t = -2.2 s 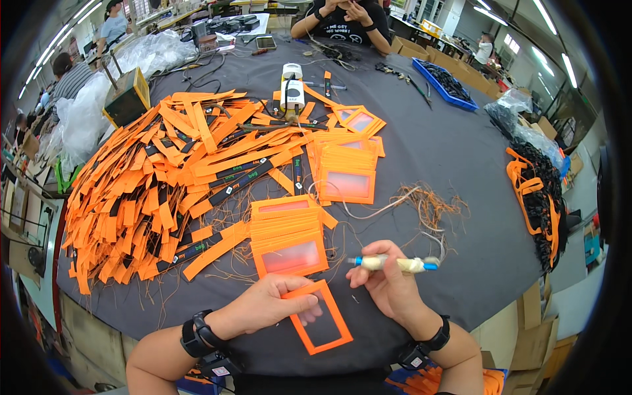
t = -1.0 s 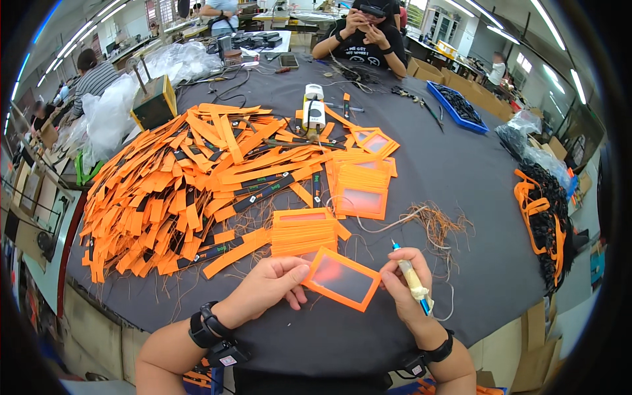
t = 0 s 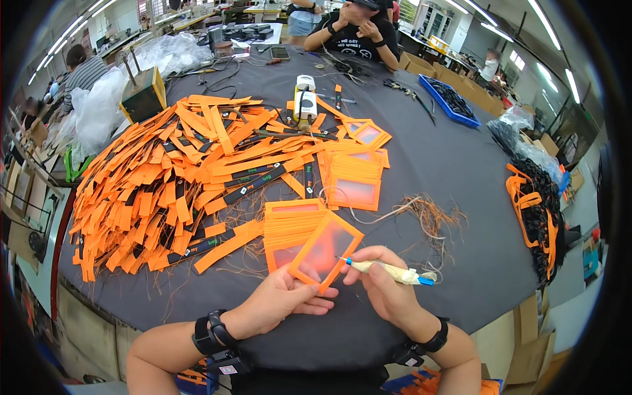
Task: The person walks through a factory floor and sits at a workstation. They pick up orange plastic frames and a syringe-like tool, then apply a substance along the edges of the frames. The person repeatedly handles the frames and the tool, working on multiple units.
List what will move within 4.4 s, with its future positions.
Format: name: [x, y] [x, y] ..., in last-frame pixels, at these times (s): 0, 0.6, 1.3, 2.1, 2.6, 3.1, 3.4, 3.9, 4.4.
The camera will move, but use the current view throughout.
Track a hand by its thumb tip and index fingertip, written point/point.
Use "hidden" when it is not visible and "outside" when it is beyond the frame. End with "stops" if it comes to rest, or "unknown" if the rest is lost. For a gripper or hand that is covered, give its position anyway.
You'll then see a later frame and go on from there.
orange frame with clear window: [326, 251] [321, 252] [319, 252] [319, 252] [319, 252] [319, 252] [319, 252] [319, 251] [292, 254]
blue corded pen tool wrapped in tape: [389, 272] [394, 266] [383, 268] [382, 267] [382, 267] [383, 268] [382, 269] [384, 270] [365, 295]
left hand: [317, 285]/[325, 273] [308, 271]/[322, 270] stops
right hand: [375, 265]/[355, 258] [382, 259]/[363, 256] [365, 262]/[362, 262] [364, 264]/[361, 263] [364, 264]/[361, 263] [363, 265]/[361, 264] [362, 267]/[360, 266] [366, 267]/[362, 265] [337, 285]/[346, 270]

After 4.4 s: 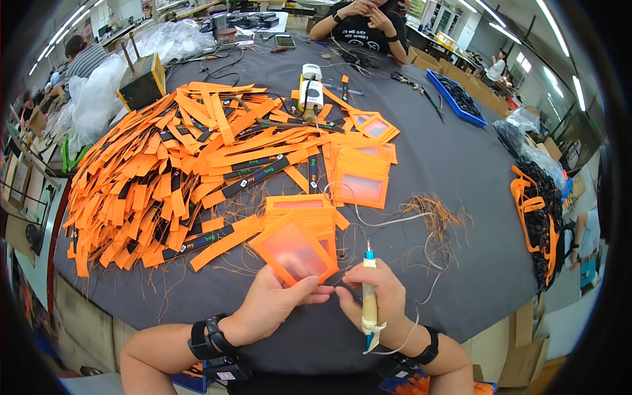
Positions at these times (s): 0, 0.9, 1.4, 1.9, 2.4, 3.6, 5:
orange frame with clear window: [294, 253] [317, 280] [317, 273] [311, 265] stops
blue corded pen tool wrapped in tape: [369, 299] [364, 298] [380, 291] [409, 277] [393, 267] [389, 266] [394, 264]
left hand: [314, 277]/[319, 269] [329, 305]/[331, 297] [328, 303]/[342, 296] [319, 291]/[330, 287] stops
right hand: [340, 287]/[351, 273] [342, 288]/[352, 272] [347, 298]/[362, 272] [387, 278]/[388, 253] [377, 265]/[372, 266] [375, 265]/[369, 265] [383, 261]/[376, 263]

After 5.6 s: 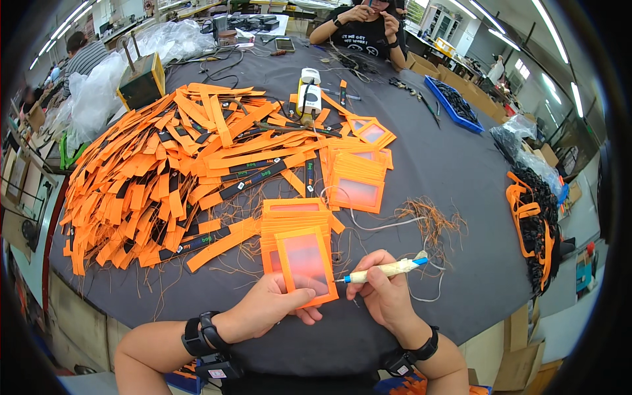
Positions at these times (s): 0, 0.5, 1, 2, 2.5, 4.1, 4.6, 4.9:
orange frame with clear window: [305, 265] [307, 265] [342, 321] [353, 320] [354, 318] [356, 314] [370, 322] [374, 336]
blue corded pen tool wrapped in tape: [385, 271] [374, 288] [389, 287] [362, 297] [383, 291] [372, 297] [438, 246] [441, 242]
right hand: [373, 268]/[364, 268] [339, 291]/[354, 262] [356, 283]/[370, 263] [342, 297]/[347, 280] [345, 292]/[342, 294] [335, 297]/[339, 299] [431, 232]/[424, 244] [437, 225]/[432, 235]

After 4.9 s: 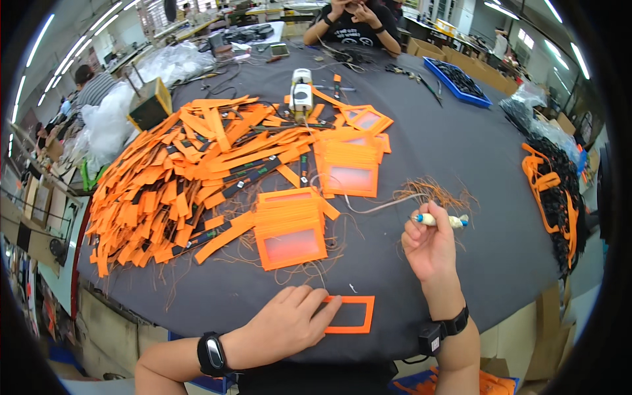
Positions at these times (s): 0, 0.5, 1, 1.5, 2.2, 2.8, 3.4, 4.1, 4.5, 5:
orange frame with clear window: [345, 315] [188, 289] stops
orange frame with clear window: [291, 246] [291, 246] [291, 246] [292, 248] [346, 273] [342, 286] [348, 273] [334, 317] stops
blue corded pen tool wrapped in tape: [439, 220] [444, 223] [440, 222] [441, 224] [394, 277] [389, 291] [405, 267] [406, 256] [384, 279] [376, 288]
left hand: [316, 334]/[331, 302] [187, 304]/[181, 270] [267, 259]/[263, 234] [268, 251]/[256, 231] [323, 267]/[316, 258] [314, 269]/[312, 265] [306, 257]/[309, 251] [318, 303]/[314, 285] [327, 315]/[317, 302] [321, 306]/[317, 300]
right hand: [434, 202]/[429, 213] [439, 203]/[433, 217] [433, 202]/[427, 215] [432, 205]/[420, 215] [359, 265]/[369, 247] [352, 278]/[363, 265] [364, 260]/[376, 242] [372, 247]/[370, 249] [347, 278]/[354, 282] [339, 288]/[349, 291]

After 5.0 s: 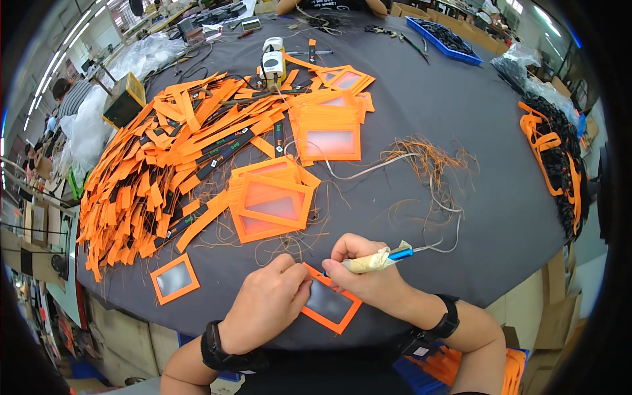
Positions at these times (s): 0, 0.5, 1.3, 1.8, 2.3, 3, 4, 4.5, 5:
orange frame with clear window: [327, 299] [328, 300] [327, 301] [322, 298] [323, 298] [322, 299] [324, 298] [315, 271] [314, 271]
blue corded pen tool wrapped in tape: [368, 263] [367, 264] [366, 265] [371, 259] [364, 258] [362, 260] [383, 228] [436, 201] [375, 259]
left hand: [309, 286]/[304, 280] [309, 285]/[305, 280] [307, 279]/[303, 275] [289, 276]/[286, 264] [292, 275]/[286, 272] [298, 272]/[291, 269] [297, 318]/[301, 288] [284, 289]/[289, 273] [281, 286]/[284, 276]
right hand: [326, 265]/[339, 267] [326, 265]/[336, 266] [324, 268]/[335, 268] [323, 259]/[338, 262] [319, 257]/[331, 263] [316, 262]/[330, 263] [349, 222]/[350, 231] [420, 180]/[412, 196] [327, 272]/[336, 267]

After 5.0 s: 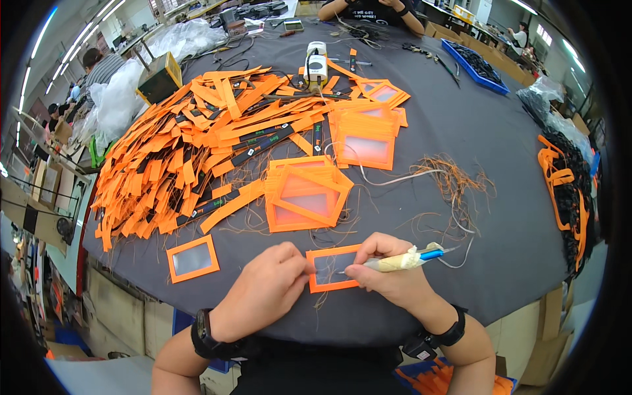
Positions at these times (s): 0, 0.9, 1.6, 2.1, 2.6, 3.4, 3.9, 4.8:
orange frame with clear window: [337, 268] [343, 268] [340, 202] [340, 211] stops
blue corded pen tool wrapped in tape: [397, 263] [429, 234] [438, 205] [415, 227] [414, 227] [412, 226] [411, 232] [411, 233]
left hand: [303, 279]/[308, 270] [324, 274]/[319, 252] [330, 211]/[335, 198] [331, 219]/[335, 209] [331, 219]/[335, 210] [331, 220]/[334, 207] stops
right hand: [351, 270]/[360, 266] [406, 224]/[405, 237] [433, 186]/[400, 193] [381, 220]/[388, 224] unknown

